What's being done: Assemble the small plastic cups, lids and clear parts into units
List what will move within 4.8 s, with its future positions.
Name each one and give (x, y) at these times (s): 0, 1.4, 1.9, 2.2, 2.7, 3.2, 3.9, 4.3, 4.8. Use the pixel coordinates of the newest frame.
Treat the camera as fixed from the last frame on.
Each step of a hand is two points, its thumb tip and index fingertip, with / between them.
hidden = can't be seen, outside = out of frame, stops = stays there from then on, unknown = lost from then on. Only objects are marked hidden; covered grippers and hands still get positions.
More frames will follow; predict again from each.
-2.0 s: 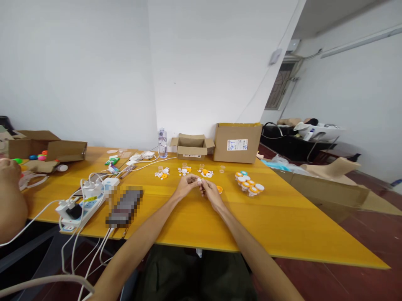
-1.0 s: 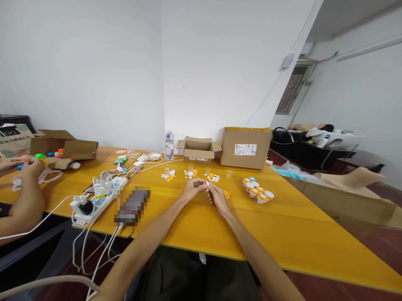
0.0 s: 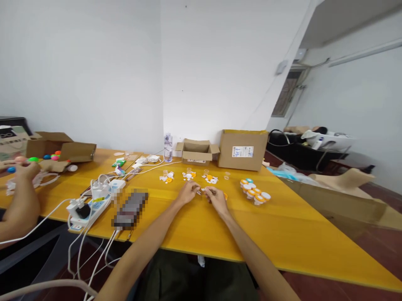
right hand: (204, 188)/(203, 191) (204, 187)/(203, 196) (204, 186)/(204, 196) (204, 185)/(203, 196) (199, 196)/(198, 199) (209, 191)/(205, 191) (218, 193)/(214, 191) (218, 190)/(217, 189) (216, 193)/(218, 193)

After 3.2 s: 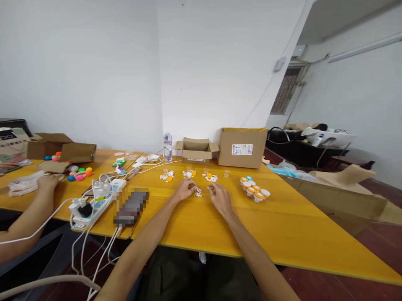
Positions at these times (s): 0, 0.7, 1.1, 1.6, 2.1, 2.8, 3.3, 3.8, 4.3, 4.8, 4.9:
round orange lid: hidden hidden hidden hidden hidden (202, 196) (201, 195) (198, 195) (212, 193) stops
left hand: (196, 188)/(197, 189) (199, 193)/(200, 193) (199, 189)/(199, 191) (197, 187)/(198, 189) (199, 193)/(200, 194) (199, 190)/(202, 191) (196, 189)/(200, 188) (196, 189)/(200, 190) (200, 197)/(202, 197) (198, 198)/(200, 200) (197, 197)/(198, 199)
right hand: (208, 189)/(205, 189) (217, 191)/(214, 189) (217, 188)/(217, 187) (215, 191)/(217, 191) (212, 192)/(212, 191) (198, 200)/(198, 193) (198, 199)/(198, 196) (196, 198)/(198, 197) (209, 192)/(210, 194) (208, 190)/(208, 192) (206, 190)/(205, 191)

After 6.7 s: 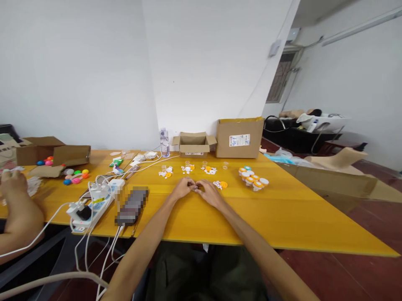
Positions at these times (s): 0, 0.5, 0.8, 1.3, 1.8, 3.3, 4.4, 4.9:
right hand: (195, 190)/(193, 188) (195, 190)/(194, 189) (194, 189)/(194, 190) (195, 191)/(194, 191) (195, 191)/(195, 190) (193, 190)/(194, 188) (202, 184)/(199, 186) (205, 187)/(199, 189)

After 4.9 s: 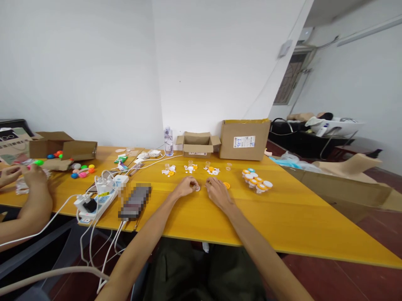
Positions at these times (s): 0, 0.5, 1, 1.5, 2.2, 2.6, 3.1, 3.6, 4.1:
right hand: (207, 186)/(202, 188) (200, 188)/(196, 190) (200, 188)/(198, 190) (207, 184)/(205, 187) (200, 184)/(198, 187) (197, 187)/(195, 190) (197, 187)/(194, 190) (197, 187)/(194, 189) (205, 183)/(203, 186)

